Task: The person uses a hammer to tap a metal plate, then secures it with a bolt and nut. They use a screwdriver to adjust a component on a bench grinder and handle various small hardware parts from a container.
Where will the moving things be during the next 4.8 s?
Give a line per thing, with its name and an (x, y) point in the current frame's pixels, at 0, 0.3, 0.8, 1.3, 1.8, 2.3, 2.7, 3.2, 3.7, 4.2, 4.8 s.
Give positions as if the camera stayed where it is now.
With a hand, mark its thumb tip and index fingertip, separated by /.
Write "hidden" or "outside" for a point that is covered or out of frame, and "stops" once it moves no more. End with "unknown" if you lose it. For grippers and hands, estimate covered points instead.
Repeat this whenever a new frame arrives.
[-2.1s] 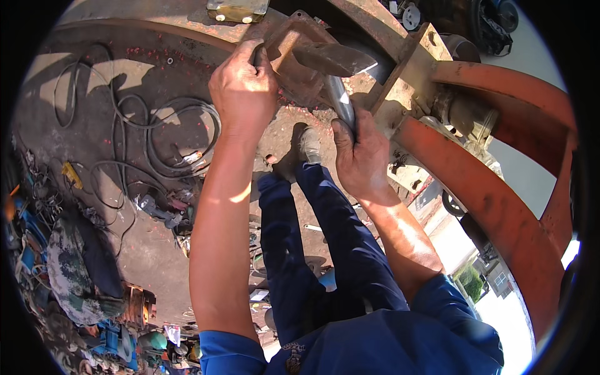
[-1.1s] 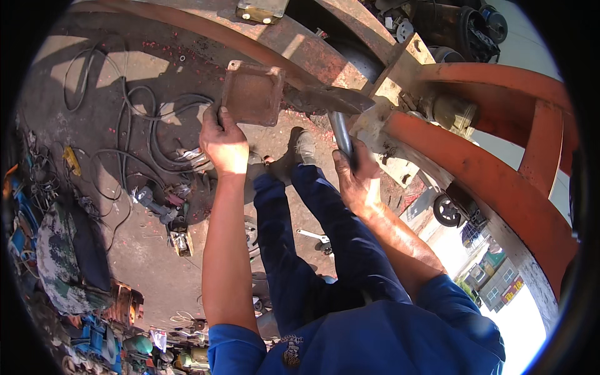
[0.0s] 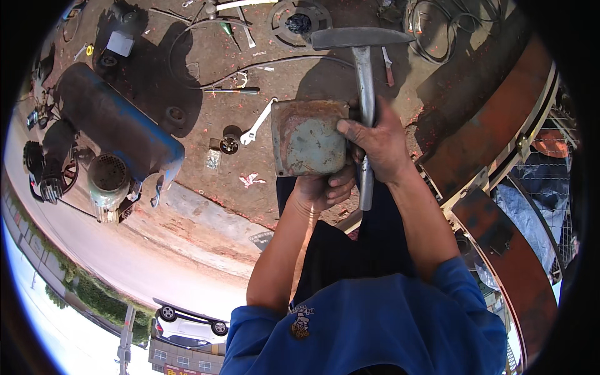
square rusty metal cover: (310, 138) (254, 174) (301, 148) (485, 98) (500, 154) stops
hammer with steel handle: (366, 94) (293, 115) (363, 108) (487, 160) (486, 174) (486, 157) (488, 156) (482, 155) stops
left hand: (320, 153)/(354, 160) (198, 175)/(237, 143) (263, 166)/(299, 134) (473, 113)/(481, 113) (496, 142)/(497, 144) (497, 136)/(499, 141) (497, 136)/(499, 141) (496, 136)/(496, 142) (495, 134)/(497, 142) (494, 137)/(496, 140) (497, 140)/(498, 141)
right hand: (336, 123)/(352, 107) (268, 162)/(290, 133) (333, 139)/(347, 114) (479, 151)/(480, 156) (488, 172)/(480, 168) (488, 156)/(482, 155) (490, 155)/(484, 156) (484, 152)/(478, 153) stops

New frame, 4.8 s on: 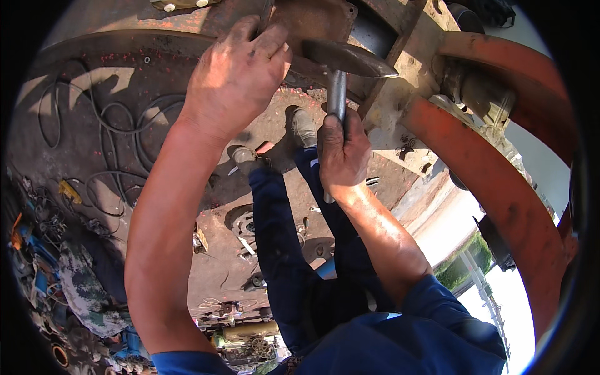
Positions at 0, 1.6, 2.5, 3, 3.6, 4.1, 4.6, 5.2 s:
hammer with steel handle: (336, 97) (327, 94) (320, 89) (319, 86) (313, 83) (323, 87) (343, 105) (330, 91)
left hand: (276, 59)/(276, 51) (262, 77)/(271, 49) (274, 66)/(281, 53) (274, 64)/(283, 45) (272, 52)/(263, 67) (278, 59)/(266, 65) (285, 73)/(277, 76) (285, 69)/(278, 71)
right hand: (329, 120)/(329, 112) (317, 115)/(326, 101) (317, 115)/(322, 101) (311, 106)/(319, 97) (310, 113)/(318, 96) (317, 111)/(323, 102) (320, 119)/(326, 105) (321, 115)/(325, 103)

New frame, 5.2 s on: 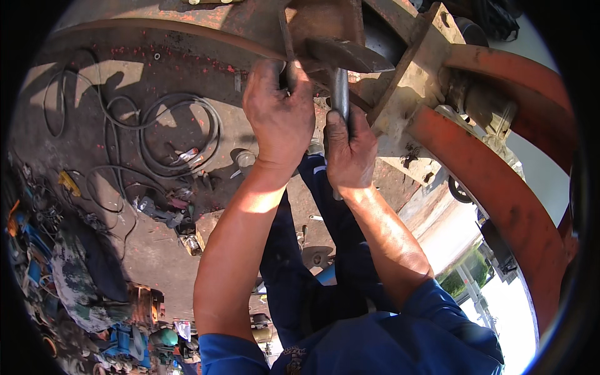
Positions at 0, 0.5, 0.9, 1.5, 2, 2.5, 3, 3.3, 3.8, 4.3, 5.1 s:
square rusty metal cover: (322, 30) (312, 34) (312, 27) (309, 51) (331, 27) (332, 33) (335, 37) (339, 29) (338, 30) (326, 38) (203, 157)
hammer with steel handle: (340, 97) (338, 98) (329, 94) (333, 79) (333, 95) (333, 97) (328, 97) (338, 99) (356, 102) (360, 101) (371, 144)
left hand: (298, 72)/(291, 74) (287, 70)/(275, 79) (261, 42)/(245, 48) (278, 25)/(265, 12) (322, 7)/outside (304, 29)/(294, 23) (331, 20)/(317, 28) (337, 19)/(321, 29) (316, 26)/(312, 28) (315, 19)/(309, 21) (202, 191)/(191, 184)
right hand: (331, 119)/(334, 108) (330, 120)/(333, 114) (319, 117)/(322, 110) (330, 106)/(332, 99) (327, 121)/(336, 109) (327, 120)/(336, 108) (322, 118)/(332, 106) (325, 119)/(332, 106) (336, 119)/(342, 112) (345, 118)/(351, 109) (351, 178)/(356, 173)

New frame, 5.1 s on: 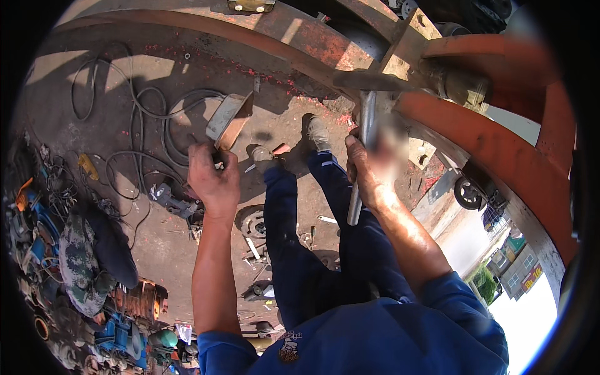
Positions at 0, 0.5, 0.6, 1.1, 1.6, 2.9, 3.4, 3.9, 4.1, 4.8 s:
square rusty metal cover: (231, 120) (250, 178) (251, 186) (275, 250) (302, 274) (373, 296) (372, 290) (360, 280) (359, 279) (359, 301)
hammer with steel handle: (367, 124) (320, 116) (314, 117) (305, 150) (326, 178) hidden (315, 162) stops
left hand: (225, 151)/(218, 143) (239, 212)/(226, 202) (242, 226)/(221, 220) (258, 272)/(258, 244) (309, 286)/(300, 274) (374, 301)/(367, 293) (384, 288)/(381, 290) (394, 273)/(387, 277) (396, 270)/(390, 271) (395, 269)/(392, 269)
right hand: (347, 136)/(352, 134) (284, 160)/(295, 149) (279, 168)/(288, 155) (285, 201)/(289, 198) (326, 207)/(322, 200) (362, 300)/(361, 295) (365, 289)/(364, 280) (362, 278)/(352, 284) (364, 277)/(352, 280) (363, 296)/(355, 306)

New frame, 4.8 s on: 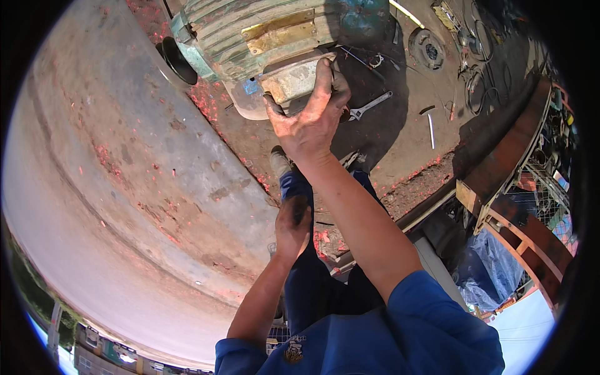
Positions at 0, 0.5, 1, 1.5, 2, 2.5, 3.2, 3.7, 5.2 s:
square rusty metal cover: (296, 82) (297, 115) (297, 133) (343, 187) (321, 164) (309, 172) (306, 180) (306, 175) (295, 72)
small screw: hidden hidden hidden hidden hidden hidden (337, 128) (330, 125) (326, 45)
left hand: (306, 209)/(302, 200) (303, 133)/(302, 108) (277, 158)/(294, 125) (336, 201)/(344, 174) (311, 182)/(324, 153) (297, 190)/(309, 162) (296, 193)/(312, 170) (298, 182)/(312, 155) (292, 63)/(275, 51)
right hand: (267, 104)/(325, 62) (312, 163)/(327, 140) (320, 171)/(317, 160) (368, 119)/(368, 116) (370, 92)/(373, 91) (377, 94)/(380, 97) (336, 131)/(343, 125) (330, 129)/(328, 123) (331, 56)/(337, 45)

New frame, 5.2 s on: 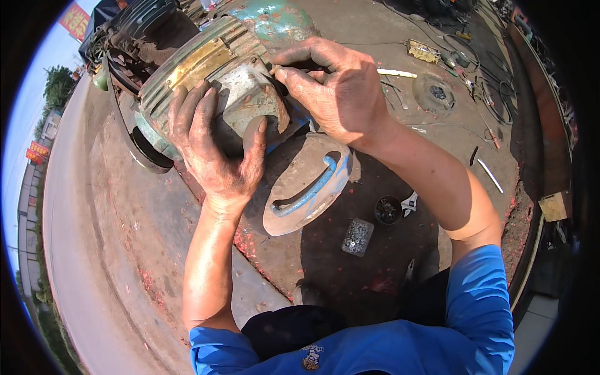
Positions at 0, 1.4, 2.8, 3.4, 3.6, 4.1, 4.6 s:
square rusty metal cover: (246, 105) (235, 128) hidden (252, 116) stops
long screwdriver with dark handle: (385, 84) (385, 84) (385, 84) (385, 84) (419, 140) (374, 124) (466, 115)
small screw: (273, 68) (201, 106) hidden hidden hidden hidden (200, 111)
left hand: (265, 120)/(215, 89) (274, 132)/(226, 115) unknown
right hand: (286, 78)/(286, 64) (211, 108)/(206, 99) unknown

